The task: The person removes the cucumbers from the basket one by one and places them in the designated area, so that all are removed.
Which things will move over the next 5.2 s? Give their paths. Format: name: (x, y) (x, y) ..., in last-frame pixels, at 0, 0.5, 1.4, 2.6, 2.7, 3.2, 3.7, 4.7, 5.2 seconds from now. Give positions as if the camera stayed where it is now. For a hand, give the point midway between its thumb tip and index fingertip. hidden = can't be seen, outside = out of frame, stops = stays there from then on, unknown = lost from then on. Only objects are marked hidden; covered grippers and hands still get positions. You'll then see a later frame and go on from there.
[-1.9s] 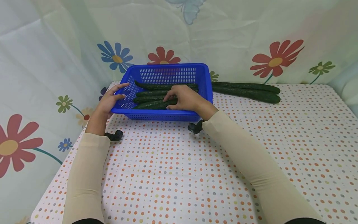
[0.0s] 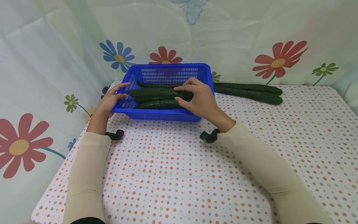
dark green cucumber: (165, 93) (178, 94) (222, 88) (249, 85) (249, 88) (246, 92) (247, 95) (247, 99) (248, 99)
right hand: (183, 95) (202, 98) (243, 91) (270, 87) (268, 89) (262, 95) (265, 97) (265, 101) (265, 101)

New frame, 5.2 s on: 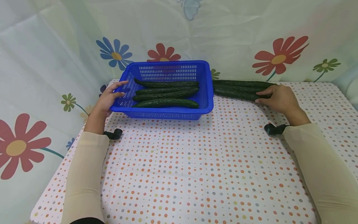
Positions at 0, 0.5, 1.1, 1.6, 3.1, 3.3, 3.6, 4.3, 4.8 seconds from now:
dark green cucumber: (247, 96) (248, 96) (248, 97) (245, 104) stops
right hand: (265, 98) (265, 99) (265, 96) (248, 96) (175, 101) (173, 102) (174, 102) (181, 101) (183, 103)

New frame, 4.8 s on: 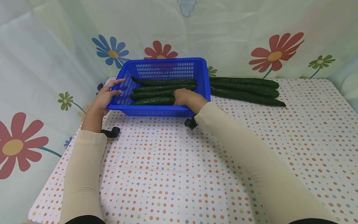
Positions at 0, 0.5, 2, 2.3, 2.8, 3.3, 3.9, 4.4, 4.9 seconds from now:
curved dark green cucumber: (164, 101) (164, 103) (162, 94) (162, 94) (163, 93) (164, 91) (173, 85) (192, 90) (226, 92)
right hand: (180, 101) (183, 104) (173, 93) (171, 93) (170, 93) (172, 92) (195, 85) (223, 94) (253, 96)

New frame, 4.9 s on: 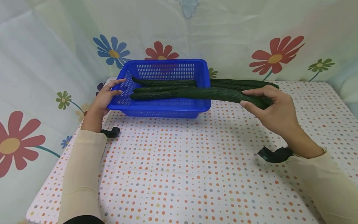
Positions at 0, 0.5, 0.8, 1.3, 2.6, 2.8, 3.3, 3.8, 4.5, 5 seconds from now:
curved dark green cucumber: (225, 94) (251, 76) (255, 78) (248, 94) (247, 104) (247, 105) (246, 101) (247, 101) (244, 99) (244, 99)
right hand: (251, 98) (278, 85) (282, 86) (268, 97) (264, 108) (264, 110) (266, 104) (267, 104) (260, 102) (244, 112)

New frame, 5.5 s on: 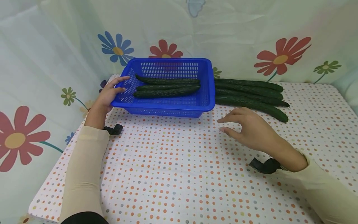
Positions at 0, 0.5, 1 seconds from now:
right hand: (229, 127) (207, 111) unknown

